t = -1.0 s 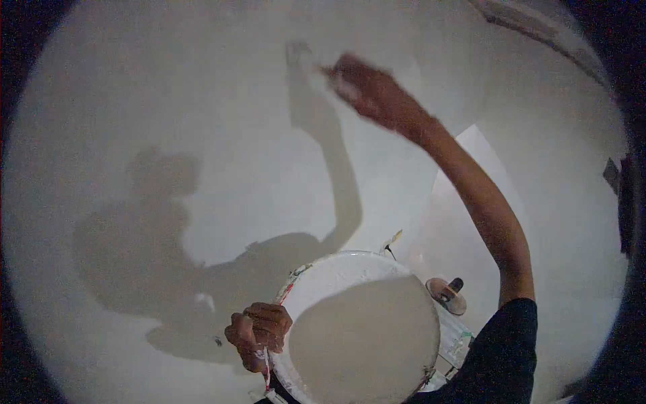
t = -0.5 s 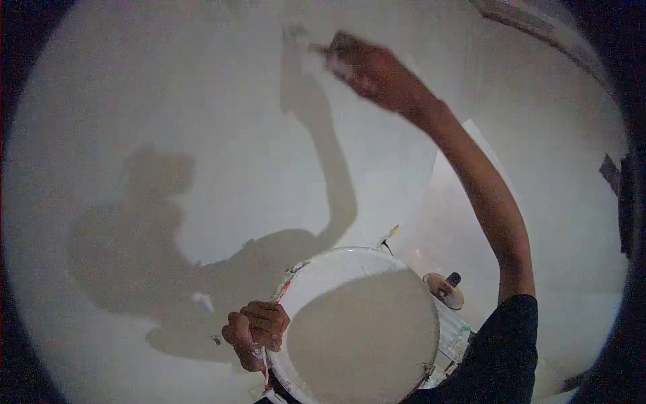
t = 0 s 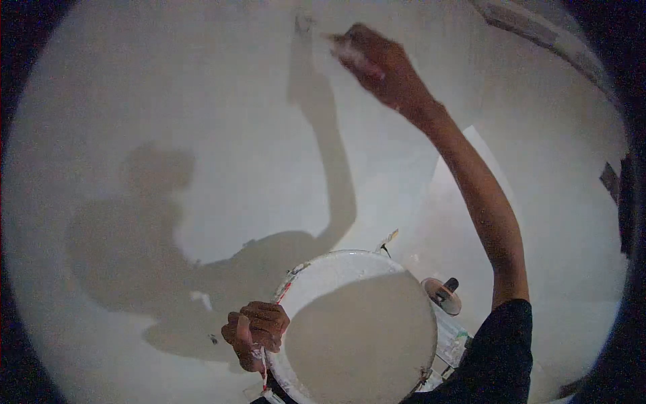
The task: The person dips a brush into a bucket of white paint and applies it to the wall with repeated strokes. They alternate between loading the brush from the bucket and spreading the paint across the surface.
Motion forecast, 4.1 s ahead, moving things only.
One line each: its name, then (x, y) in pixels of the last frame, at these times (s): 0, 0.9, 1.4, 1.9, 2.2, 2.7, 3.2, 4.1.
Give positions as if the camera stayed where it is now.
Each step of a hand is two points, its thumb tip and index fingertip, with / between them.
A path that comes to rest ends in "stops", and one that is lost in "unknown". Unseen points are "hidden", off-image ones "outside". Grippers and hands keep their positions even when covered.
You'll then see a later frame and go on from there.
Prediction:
white paint bucket: (352, 330) (344, 330) (334, 330) (330, 325) (337, 319) (344, 317) stops
paintbrush with orange handle: (329, 38) (370, 303) (353, 312) (352, 308) (373, 263) (390, 231) (433, 223) (430, 236)
left hand: (243, 332)/(265, 342) (232, 317)/(248, 343) (250, 337)/(271, 355) (254, 335)/(269, 348) (262, 332)/(278, 346) (257, 329)/(277, 342) (258, 325)/(275, 343) (254, 322)/(273, 337)
right hand: (345, 70)/(338, 47) (377, 311)/(371, 300) (359, 316)/(352, 311) (358, 312)/(350, 308) (382, 247)/(379, 247) (410, 209)/(403, 212) (462, 209)/(450, 204) (442, 225)/(445, 216)

